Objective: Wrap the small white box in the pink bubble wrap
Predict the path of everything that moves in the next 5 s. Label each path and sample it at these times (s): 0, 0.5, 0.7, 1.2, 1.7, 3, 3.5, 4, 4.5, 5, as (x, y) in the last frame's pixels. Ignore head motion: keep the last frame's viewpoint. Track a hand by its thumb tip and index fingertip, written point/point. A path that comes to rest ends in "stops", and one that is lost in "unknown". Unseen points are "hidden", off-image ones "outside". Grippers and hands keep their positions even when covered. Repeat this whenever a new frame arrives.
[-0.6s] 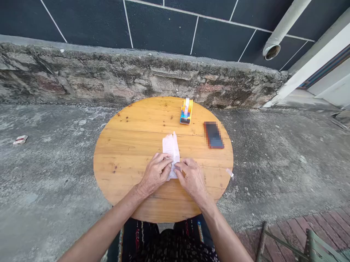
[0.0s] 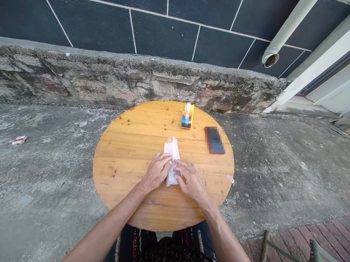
left hand: (170, 161)/(176, 161) (170, 155)/(169, 147) (170, 155)/(170, 145) (170, 153)/(174, 153) (174, 154)/(177, 157) (172, 188)/(176, 170) (171, 183)/(176, 170) (170, 177)/(177, 167) (172, 172)/(175, 167) (173, 167)/(174, 166)
right hand: (178, 175)/(173, 172) (179, 175)/(173, 172) (178, 175)/(173, 172) (178, 174)/(174, 173) (178, 174)/(174, 172) (177, 173)/(172, 170) (177, 173)/(174, 169) (176, 169)/(174, 167) (180, 159)/(174, 166) (173, 177)/(173, 159)

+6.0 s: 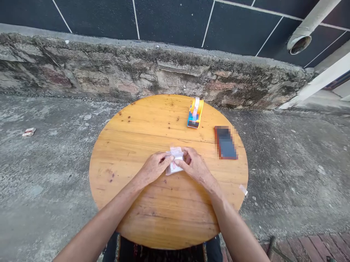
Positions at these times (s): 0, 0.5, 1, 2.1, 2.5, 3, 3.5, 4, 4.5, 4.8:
pink bubble wrap sheet: (175, 162) (174, 172) (171, 181) stops
small white box with red logo: (176, 165) (174, 175) (171, 185) (171, 183) stops
left hand: (173, 157)/(174, 162) (171, 165)/(172, 169) (168, 193)/(173, 185) (170, 190)/(174, 185) (170, 188)/(175, 184) stops
right hand: (176, 161)/(179, 152) (177, 168)/(177, 170) (179, 175)/(175, 175) (176, 166)/(170, 171) (180, 158)/(174, 161) (178, 166)/(172, 171) (175, 162)/(168, 160) (176, 162)/(175, 164) (176, 164)/(173, 168) (175, 164)/(174, 168)

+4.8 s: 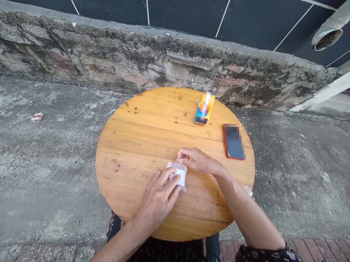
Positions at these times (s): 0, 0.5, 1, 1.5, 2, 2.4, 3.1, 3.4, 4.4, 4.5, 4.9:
left hand: (177, 184)/(182, 179) (177, 183)/(182, 179) (178, 183)/(182, 179) (178, 183)/(182, 178) (177, 185)/(180, 179) (177, 184)/(177, 180) (176, 186)/(174, 183) (176, 185)/(174, 184) (179, 182)/(177, 173) (176, 182)/(171, 164) (175, 182)/(174, 155)
right hand: (182, 160)/(180, 163) (183, 160)/(181, 163) (182, 162)/(180, 166) (180, 165)/(180, 172) (178, 171)/(182, 178) (180, 177)/(178, 179) (198, 171)/(190, 163) (191, 170)/(184, 160) (187, 180)/(188, 160) stops

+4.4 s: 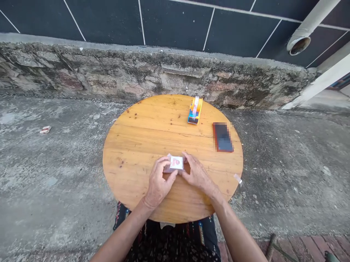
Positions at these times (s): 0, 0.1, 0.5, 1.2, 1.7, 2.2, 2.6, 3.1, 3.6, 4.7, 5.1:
left hand: (174, 170)/(172, 162) (172, 171)/(167, 156) (171, 172)/(169, 149) (172, 169)/(172, 147) stops
right hand: (182, 171)/(181, 153) (181, 173)/(182, 152) (180, 173)/(181, 153) (184, 171)/(185, 154) (187, 164)/(180, 158) (187, 165)/(180, 159) (183, 165)/(178, 157) (183, 164)/(178, 158) (190, 161)/(186, 155) (190, 163)/(189, 156) (182, 164)/(181, 160)

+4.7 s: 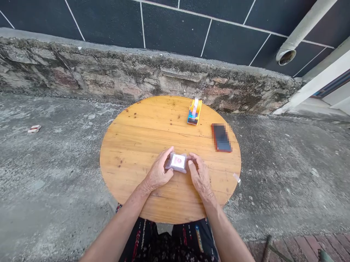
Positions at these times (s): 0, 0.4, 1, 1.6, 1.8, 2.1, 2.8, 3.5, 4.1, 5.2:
small white box with red logo: (178, 162) (177, 162) (175, 162) (177, 163) (177, 163) (177, 163) (175, 168) (176, 179) (177, 177) (176, 175)
left hand: (170, 169)/(174, 148) (171, 170)/(174, 148) (172, 169)/(174, 148) (174, 164)/(173, 149) (174, 164)/(173, 148) (174, 165)/(173, 149) (172, 169)/(172, 153) (170, 185)/(173, 168) (170, 184)/(175, 172) (170, 182)/(177, 173)
right hand: (191, 162)/(189, 154) (183, 163)/(182, 158) (180, 157)/(178, 159) (183, 154)/(180, 155) (183, 152)/(181, 154) (183, 150)/(181, 152) (184, 146)/(184, 149) (185, 142)/(186, 146) (187, 135)/(187, 138) (188, 121)/(187, 124)

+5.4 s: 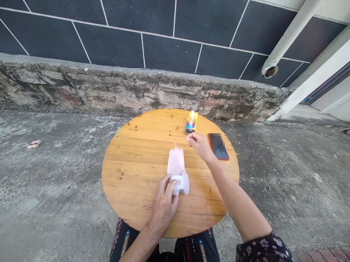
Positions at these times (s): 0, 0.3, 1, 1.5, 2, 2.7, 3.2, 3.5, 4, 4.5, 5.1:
pink bubble wrap sheet: (178, 171) (178, 172) (178, 173) (182, 166) (186, 166) (178, 166) (182, 176) (178, 178) stops
small white box with red logo: (177, 183) (180, 177) (180, 177) (180, 177) (180, 177) (180, 177) (180, 177) (180, 177) (180, 177) (213, 175) (217, 178)
left hand: (173, 193)/(178, 182) (163, 184)/(167, 173) (172, 150)/(171, 154) (170, 147)/(170, 149) (182, 156)/(172, 159) (161, 155)/(156, 160) (164, 173)/(165, 168) (170, 198)/(168, 205) (161, 194)/(165, 192) (162, 195)/(166, 192) (169, 193)/(175, 186)
right hand: (187, 138)/(187, 142) (183, 151)/(186, 155) (184, 152)/(183, 154) (194, 149)/(192, 151) (198, 164)/(198, 164) (193, 175)/(187, 174) (198, 213)/(193, 214) (192, 199)/(188, 184) (189, 188)/(186, 173) (211, 179)/(210, 165) (183, 191)/(177, 182)

